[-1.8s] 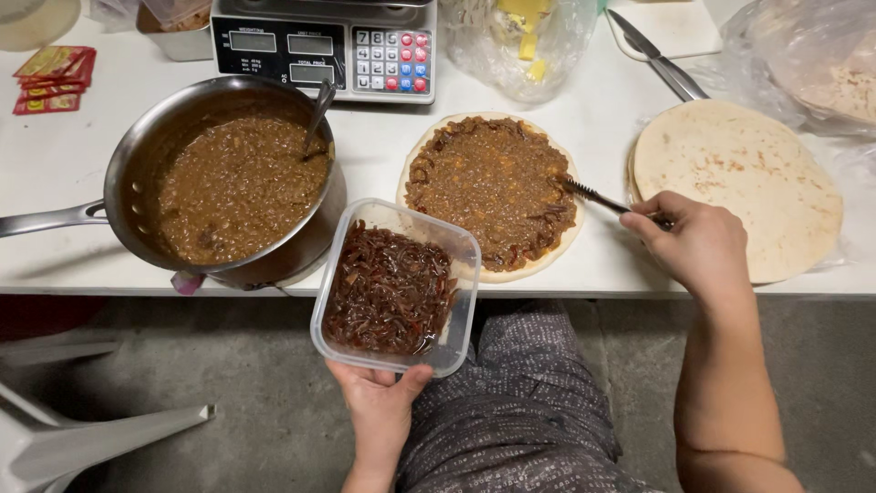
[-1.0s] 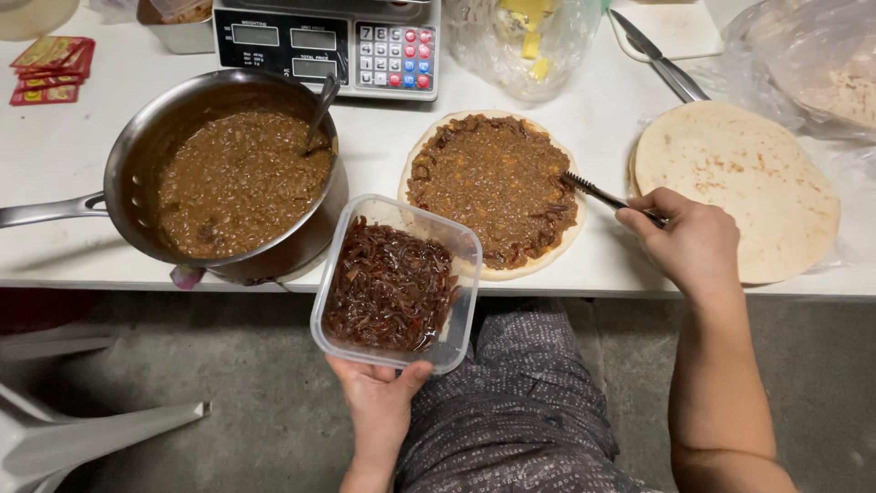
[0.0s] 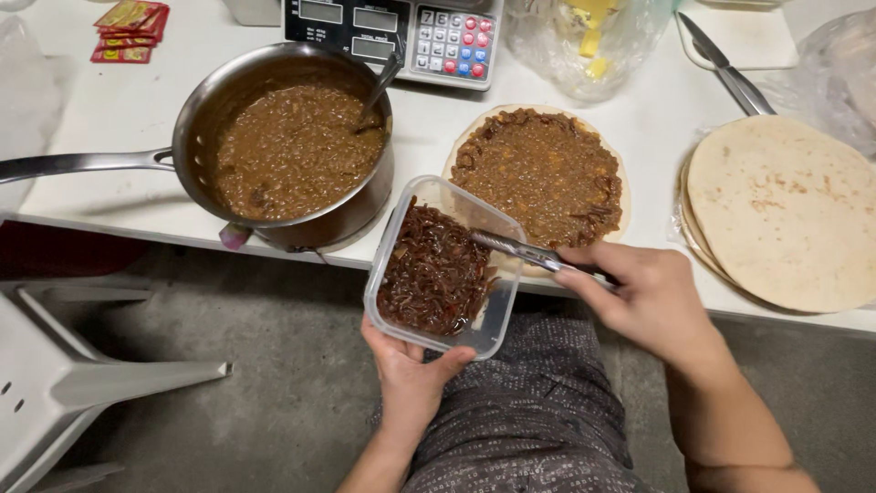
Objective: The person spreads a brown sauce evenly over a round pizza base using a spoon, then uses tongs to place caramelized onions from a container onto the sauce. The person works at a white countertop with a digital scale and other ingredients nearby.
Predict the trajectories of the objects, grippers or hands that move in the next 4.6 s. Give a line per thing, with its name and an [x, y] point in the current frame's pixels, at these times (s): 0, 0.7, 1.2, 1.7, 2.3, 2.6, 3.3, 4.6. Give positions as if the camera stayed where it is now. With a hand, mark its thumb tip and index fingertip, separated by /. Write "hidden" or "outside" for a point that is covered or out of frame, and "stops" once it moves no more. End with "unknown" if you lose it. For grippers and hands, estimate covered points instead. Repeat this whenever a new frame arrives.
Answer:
metal tongs: [542, 257] [634, 213] [648, 196] [646, 194] [538, 253] [527, 248] [652, 177] [640, 178]
left hand: [472, 352]/[387, 292] [465, 351]/[385, 295] [453, 350]/[375, 297] [452, 349]/[377, 294] [473, 350]/[389, 292] [474, 350]/[390, 289] [461, 351]/[386, 295] [453, 347]/[380, 296]
right hand: [563, 277]/[570, 258] [659, 232]/[667, 217] [654, 212]/[667, 209] [652, 211]/[668, 207] [560, 271]/[568, 254] [542, 264]/[551, 247] [664, 194]/[672, 189] [645, 191]/[662, 187]

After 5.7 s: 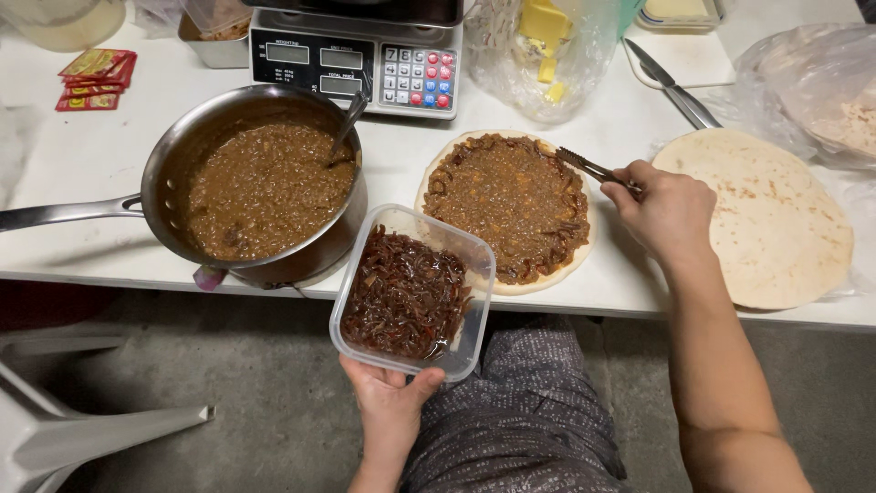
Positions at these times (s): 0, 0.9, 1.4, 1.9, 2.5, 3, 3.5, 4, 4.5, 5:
clear plastic container of caramelized onions: [412, 293] [434, 288] [425, 289] [404, 294] [393, 294] [392, 294] [394, 295] [420, 291] [435, 289] [426, 290]
metal tongs: [602, 174] [515, 265] [582, 236] [589, 197] [581, 191] [574, 197] [581, 191] [593, 196] [506, 273] [596, 246]
left hand: [438, 368]/[365, 325] [465, 373]/[375, 317] [456, 365]/[374, 319] [431, 372]/[352, 326] [417, 368]/[342, 321] [416, 369]/[342, 324] [416, 370]/[343, 326] [448, 370]/[368, 325] [468, 372]/[373, 320] [457, 372]/[370, 321]
right hand: [606, 185]/[622, 182] [534, 283]/[539, 262] [608, 257]/[605, 240] [604, 211]/[610, 205] [585, 203]/[596, 200] [584, 212]/[594, 206] [583, 204]/[597, 201] [602, 208]/[612, 197] [523, 292]/[540, 282] [625, 264]/[626, 249]

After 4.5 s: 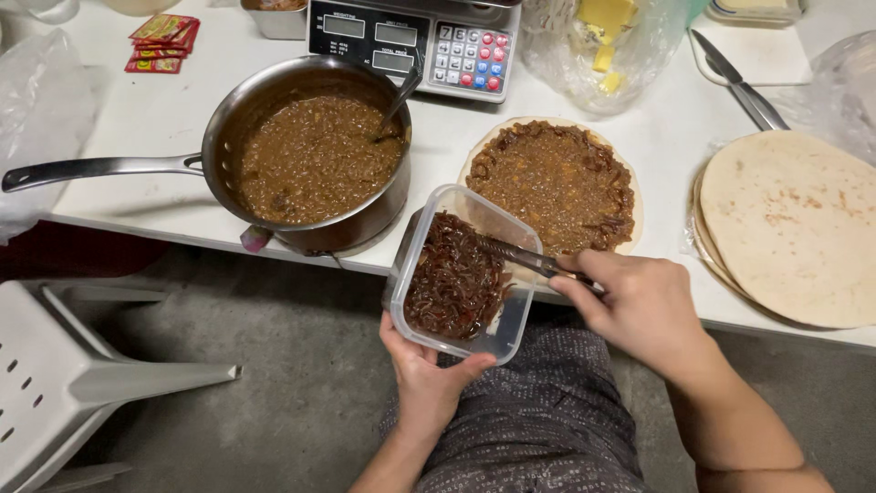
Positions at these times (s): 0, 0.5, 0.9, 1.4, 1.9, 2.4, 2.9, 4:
clear plastic container of caramelized onions: [465, 274] [456, 274] [440, 276] [438, 277] [443, 276] [463, 274] [466, 272] [431, 277]
metal tongs: [539, 264] [637, 246] [652, 220] [657, 209] [642, 218] [555, 268] [569, 256] [643, 238]
left hand: [491, 358]/[401, 298] [480, 358]/[398, 299] [463, 358]/[387, 305] [461, 357]/[381, 303] [466, 357]/[394, 306] [488, 359]/[402, 297] [490, 358]/[404, 296] [453, 360]/[373, 305]
right hand: [555, 284]/[573, 277] [666, 267]/[669, 251] [662, 239]/[671, 235] [663, 227]/[676, 223] [651, 240]/[665, 239] [582, 291]/[590, 276] [595, 277]/[597, 263] [651, 255]/[663, 254]

